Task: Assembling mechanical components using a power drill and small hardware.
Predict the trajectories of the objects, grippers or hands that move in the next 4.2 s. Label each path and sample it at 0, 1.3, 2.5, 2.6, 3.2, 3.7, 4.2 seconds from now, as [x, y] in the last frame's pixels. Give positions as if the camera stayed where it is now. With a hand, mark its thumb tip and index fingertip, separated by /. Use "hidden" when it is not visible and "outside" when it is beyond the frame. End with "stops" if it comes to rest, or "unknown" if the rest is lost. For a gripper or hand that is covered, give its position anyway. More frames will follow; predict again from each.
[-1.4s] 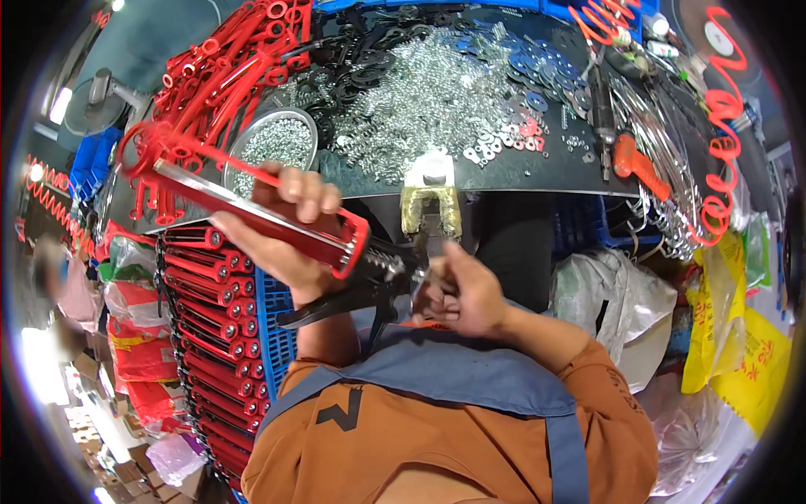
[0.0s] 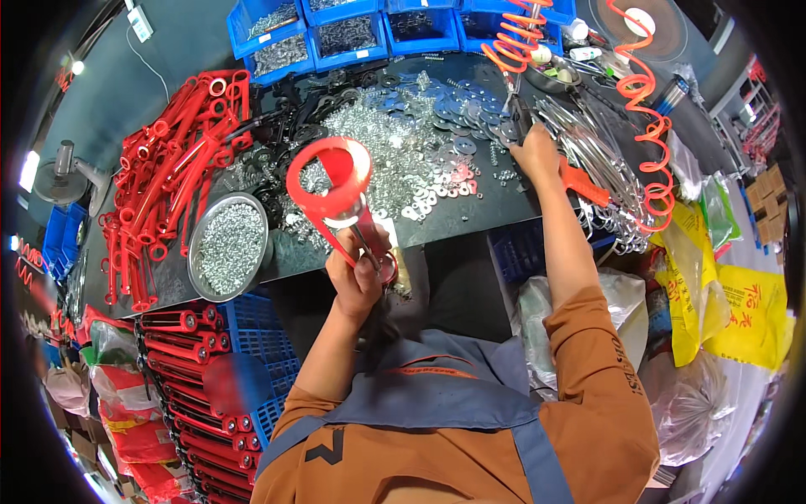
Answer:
assembled red caulking gun: [355, 233] [368, 205] [302, 221] [257, 268] [204, 408] [193, 382] hidden
black pneumatic screwdriver: [520, 120] outside [523, 140] stops
left hand: [357, 260]/[369, 233] [381, 232]/[381, 227] [328, 249]/[334, 240] [263, 257]/[282, 238] [195, 396]/[182, 375] [187, 396]/[172, 373] [162, 329]/[151, 308]
right hand: [514, 138]/[540, 122] outside [486, 169]/[499, 142] [443, 251]/[438, 194] [373, 326]/[357, 312] [350, 357]/[343, 354] [356, 361]/[348, 354]

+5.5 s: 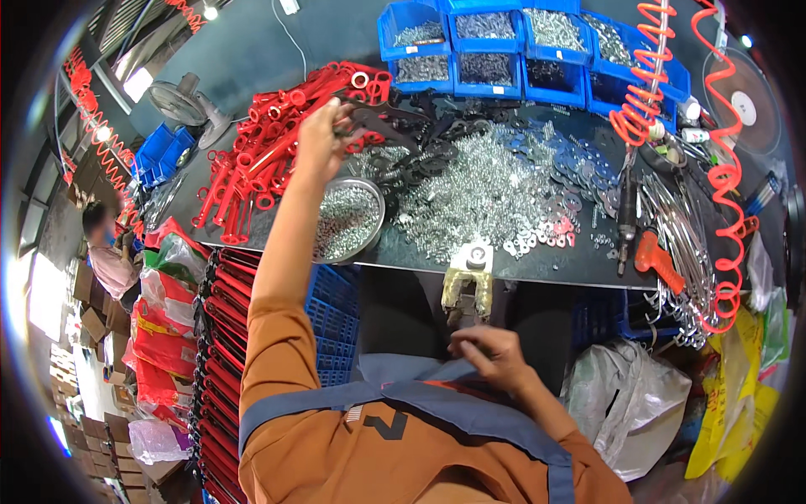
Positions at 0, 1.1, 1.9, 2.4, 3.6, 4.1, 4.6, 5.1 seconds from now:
black caulking gun handle: [375, 123] [399, 322] [421, 304] [446, 319] [455, 318] [424, 310] [426, 324] [441, 336]
flat bluish metal plate: hidden hidden hidden hidden hidden hidden [529, 170] [445, 304]
small steel spring: hidden hidden [566, 243] [499, 307] [464, 303] [426, 286] [426, 292] hidden
left hand: [339, 104]/[353, 108] [436, 303]/[437, 290] [473, 267]/[474, 276] [494, 294]/[496, 301] [457, 302]/[451, 288] [421, 288]/[416, 279] [418, 292]/[415, 283] [435, 296]/[435, 286]
right hand: [467, 343]/[459, 333] [551, 233]/[554, 221] [558, 250]/[564, 244] [502, 319]/[511, 308] [485, 308]/[486, 294] [543, 189]/[540, 181] [532, 172]/[533, 171] [464, 319]/[458, 312]

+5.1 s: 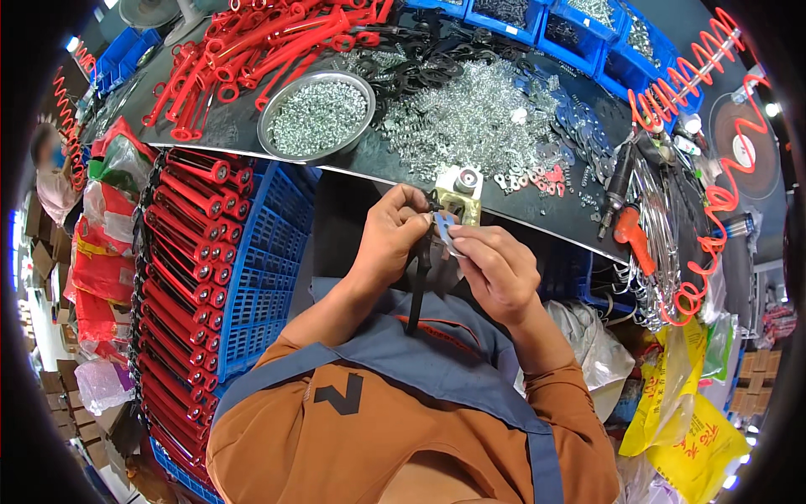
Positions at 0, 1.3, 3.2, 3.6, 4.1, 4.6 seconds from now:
black caulking gun handle: [422, 265] [368, 211] [432, 189] [380, 203] [364, 197] [366, 218]
steel plunger rod: hidden hidden hidden [471, 230] [474, 259] [482, 278]
black round spoked disc: hidden hidden [423, 179] [470, 188] [430, 168] [441, 181]
flat bluish metal plate: [445, 228] [363, 182] hidden hidden hidden hidden
left hand: [423, 217]/[424, 207] [366, 214]/[372, 157] [428, 227]/[456, 179] [327, 236]/[324, 179] [425, 215]/[442, 188] [436, 231]/[452, 201]
right hand: [461, 249]/[462, 240] [572, 252]/[587, 248] [449, 231]/[460, 200] [468, 231]/[463, 219] [518, 195]/[521, 189] [515, 181]/[514, 175]

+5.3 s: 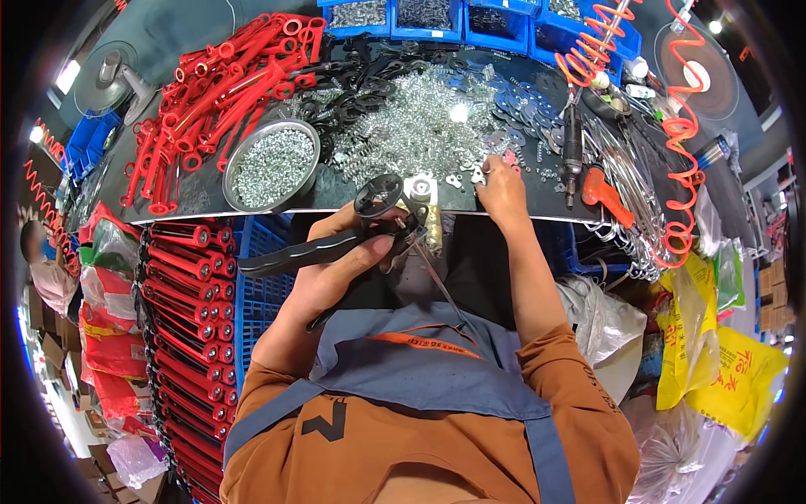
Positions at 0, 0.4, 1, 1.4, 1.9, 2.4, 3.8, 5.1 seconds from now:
black caulking gun handle: [321, 251] [343, 224] [362, 208] [387, 234] [399, 249] [393, 258] [362, 279] [404, 252]
steel plunger rod: [438, 280] [446, 271] [457, 258] [462, 270] [462, 279] [457, 287] [412, 227] [416, 219]
black round spoked disc: [379, 195] [410, 180] [437, 177] [444, 212] [455, 217] [451, 226] [418, 250] [416, 215]
small silver tab washer: [480, 176] [451, 206] [441, 210] hidden hidden hidden hidden hidden
small steel spring: hidden hidden hidden hidden [478, 152] [447, 210] [411, 220] hidden
left hand: [387, 241]/[397, 215] [411, 222]/[403, 213] [432, 229]/[426, 214] [436, 246]/[433, 239] [447, 255]/[445, 247] [447, 261]/[437, 247] [410, 258]/[424, 227] [387, 248]/[388, 223]
right hand: [485, 180]/[491, 172] [466, 205]/[464, 188] [449, 204]/[445, 192] [481, 205]/[482, 195] [487, 150]/[479, 134] [449, 194]/[447, 181] [440, 225]/[412, 224] [445, 220]/[442, 208]

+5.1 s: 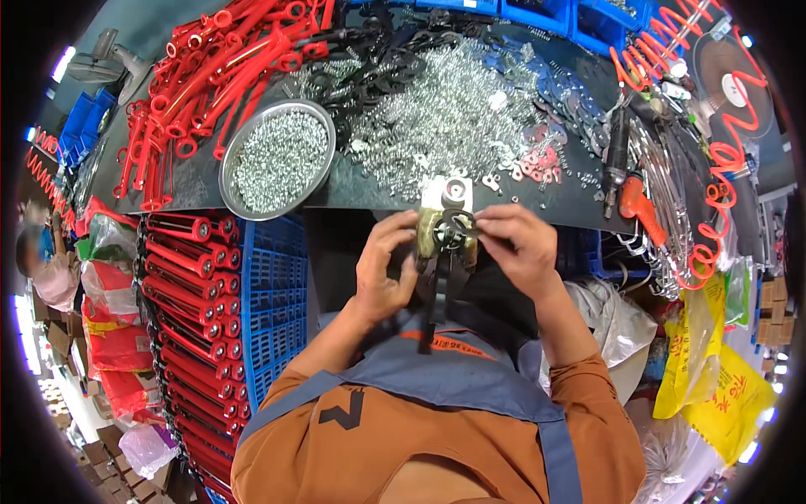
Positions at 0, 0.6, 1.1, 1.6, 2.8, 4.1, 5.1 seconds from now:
black caulking gun handle: [440, 280] [448, 284] [429, 306] stops
red caulking gun barrel frame: hidden hidden hidden [237, 103] [359, 140] [445, 155] [438, 164]
round metal disc with holes: hidden hidden hidden [564, 122] [525, 240] [464, 234] [453, 242]
left hand: [413, 259]/[418, 234] [439, 256]/[441, 248] [416, 247]/[429, 234] [230, 123]/[217, 112] [309, 157]/[353, 119] [457, 262]/[442, 194] [444, 253]/[438, 216]
right hand: [483, 234]/[481, 221] [474, 249]/[471, 239] [552, 130]/[559, 127] [560, 120]/[570, 126] [526, 236]/[529, 212] [473, 246]/[475, 240] [473, 264]/[464, 248]

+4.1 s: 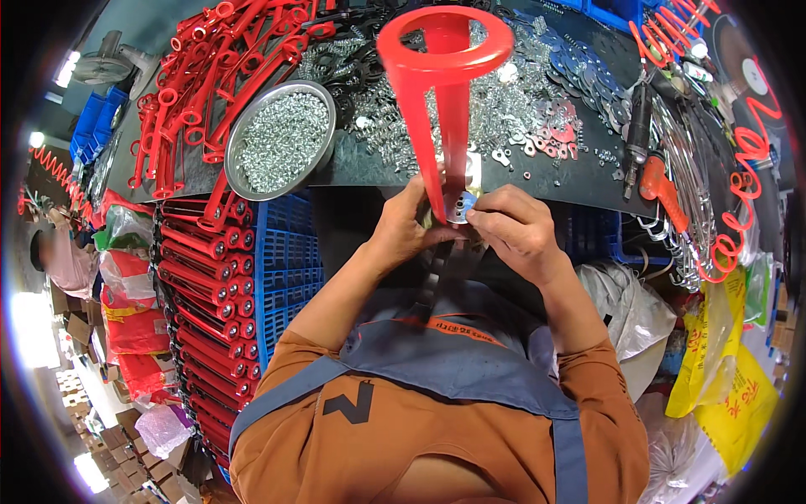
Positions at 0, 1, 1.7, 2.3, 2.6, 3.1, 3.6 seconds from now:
orange pistol-grip power drill: [659, 186] [659, 186] [649, 175] [707, 245] [636, 274] [593, 279] [574, 289]
red caulking gun barrel frame: [446, 126] [435, 135] [410, 128] stops
round metal disc with holes: [463, 207] [454, 216] stops
small silver screw: hidden hidden hidden [266, 118] [276, 118] [370, 211] [424, 249]
left hand: [464, 239]/[446, 168] [450, 229]/[443, 191] [302, 131]/[297, 117] [259, 107]/[268, 103] [265, 111]/[272, 103] [352, 201]/[366, 201] [408, 233]/[416, 242]
right hand: [478, 221]/[478, 215] [480, 240]/[469, 223] [664, 197]/[665, 170] [695, 279]/[686, 230] [630, 322]/[603, 264] [586, 326]/[556, 271] [540, 333]/[526, 279]

